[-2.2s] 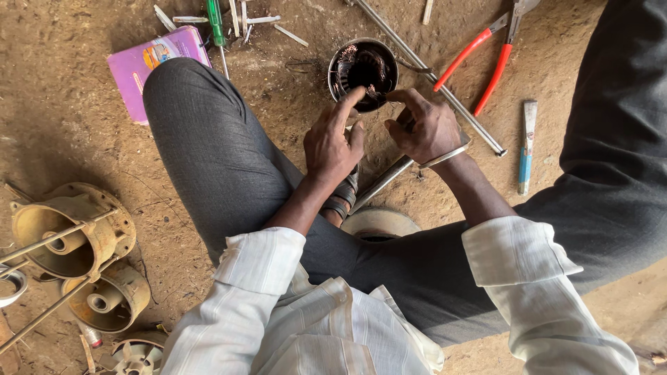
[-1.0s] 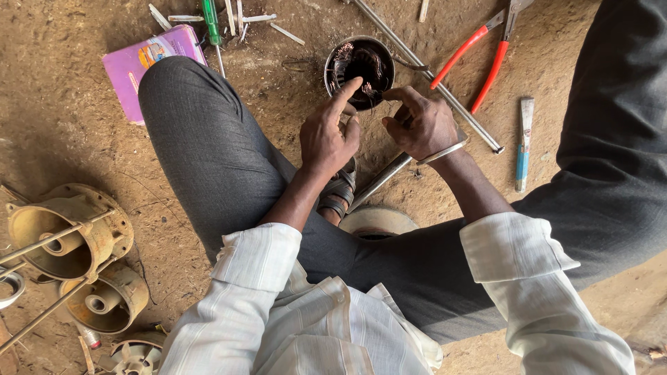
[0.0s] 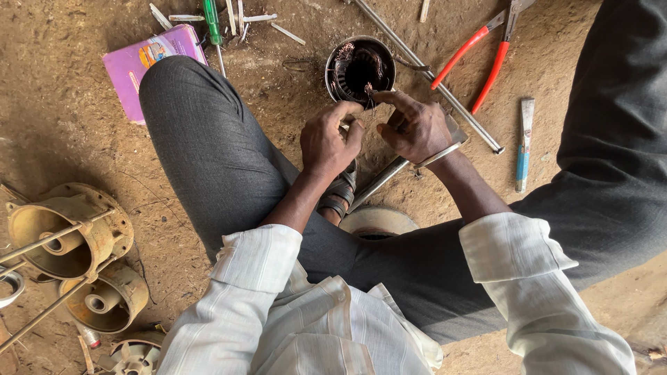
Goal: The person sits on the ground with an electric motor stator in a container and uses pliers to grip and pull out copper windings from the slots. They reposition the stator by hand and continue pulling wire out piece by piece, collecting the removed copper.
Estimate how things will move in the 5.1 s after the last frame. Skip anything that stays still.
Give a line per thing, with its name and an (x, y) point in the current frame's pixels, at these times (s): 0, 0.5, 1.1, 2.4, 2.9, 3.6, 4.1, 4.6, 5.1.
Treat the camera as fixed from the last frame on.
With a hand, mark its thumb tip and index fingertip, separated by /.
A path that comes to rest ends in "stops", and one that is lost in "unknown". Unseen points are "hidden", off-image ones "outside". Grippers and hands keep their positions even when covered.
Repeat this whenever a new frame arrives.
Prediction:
left hand: (357, 122)/(358, 110) (345, 109)/(352, 83) (353, 108)/(361, 87) (362, 119)/(360, 113) (362, 120)/(361, 113) (362, 121)/(361, 116) (362, 123)/(361, 118) (349, 109)/(355, 84) (352, 105)/(355, 91)
right hand: (383, 129)/(377, 97) (383, 131)/(370, 97) (386, 128)/(364, 104) (385, 127)/(373, 103) (383, 128)/(370, 104) (382, 131)/(370, 102) (380, 132)/(372, 97) (381, 136)/(365, 105) (394, 116)/(391, 96)

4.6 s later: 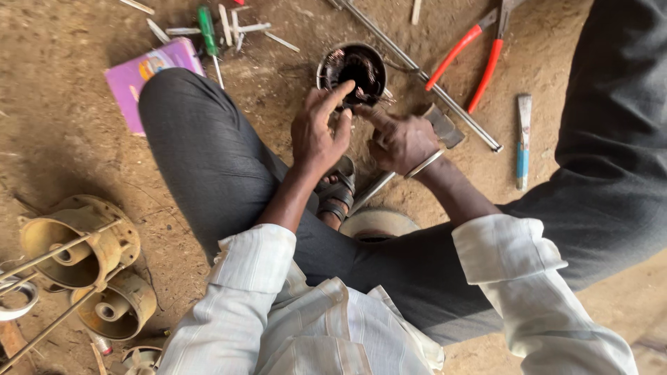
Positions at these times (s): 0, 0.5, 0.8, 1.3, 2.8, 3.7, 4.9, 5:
left hand: (345, 113)/(349, 89) (348, 109)/(351, 96) (349, 109)/(350, 100) (347, 111)/(352, 102) (352, 104)/(347, 97) (351, 93)/(351, 95) (351, 97)/(355, 86) (350, 100)/(355, 89)
right hand: (378, 139)/(361, 109) (390, 119)/(386, 99) (388, 119)/(384, 99) (386, 120)/(382, 101) (379, 133)/(364, 106) (383, 126)/(375, 98) (369, 101)/(369, 92) (366, 99)/(368, 95)

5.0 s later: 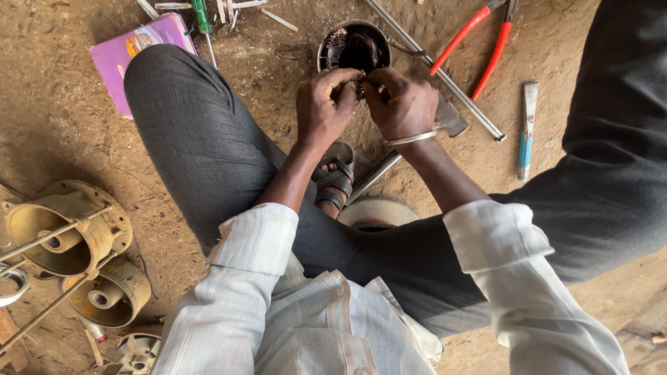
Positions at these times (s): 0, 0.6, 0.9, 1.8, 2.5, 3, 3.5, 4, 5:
left hand: (350, 84)/(355, 72) (357, 81)/(362, 73) (361, 74)/(363, 70) (363, 74)/(366, 72) (358, 66)/(360, 65) stops
right hand: (367, 83)/(370, 79) (366, 82)/(369, 75) (379, 76)/(379, 75) (381, 83)/(384, 79) (391, 76)/(395, 77) (377, 81)/(379, 72) (382, 79)/(388, 70) (379, 79)/(379, 62) (377, 78)/(388, 63)

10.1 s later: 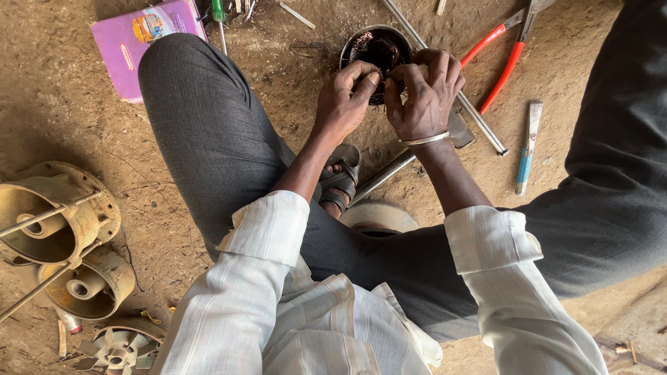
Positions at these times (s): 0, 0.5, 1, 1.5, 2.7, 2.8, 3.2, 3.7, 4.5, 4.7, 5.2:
left hand: (378, 73)/(382, 72) (381, 72)/(385, 71) (383, 83)/(384, 72) (381, 81)/(382, 74) (381, 82)/(379, 84) stops

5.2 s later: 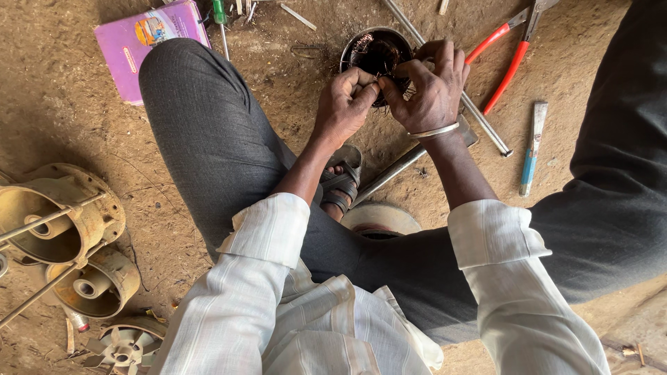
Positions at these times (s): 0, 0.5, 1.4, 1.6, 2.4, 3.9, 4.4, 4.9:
round motor stator with copper windings: (376, 64) (374, 64) (377, 64) (377, 64) (378, 66) (370, 66) (369, 76) (367, 72)
left hand: (379, 84)/(380, 86) (379, 84)/(378, 88) (375, 87)/(374, 88) (376, 79)/(375, 88) (365, 68)/(368, 64) (378, 106)/(391, 67) (373, 75)/(369, 87) (385, 120)/(379, 66)
right hand: (387, 84)/(401, 71) (383, 83)/(400, 73) (386, 78)/(401, 74) (388, 79)/(401, 71) (427, 74)/(436, 35) (395, 124)/(401, 86) (367, 149)/(381, 101) (454, 133)/(462, 123)

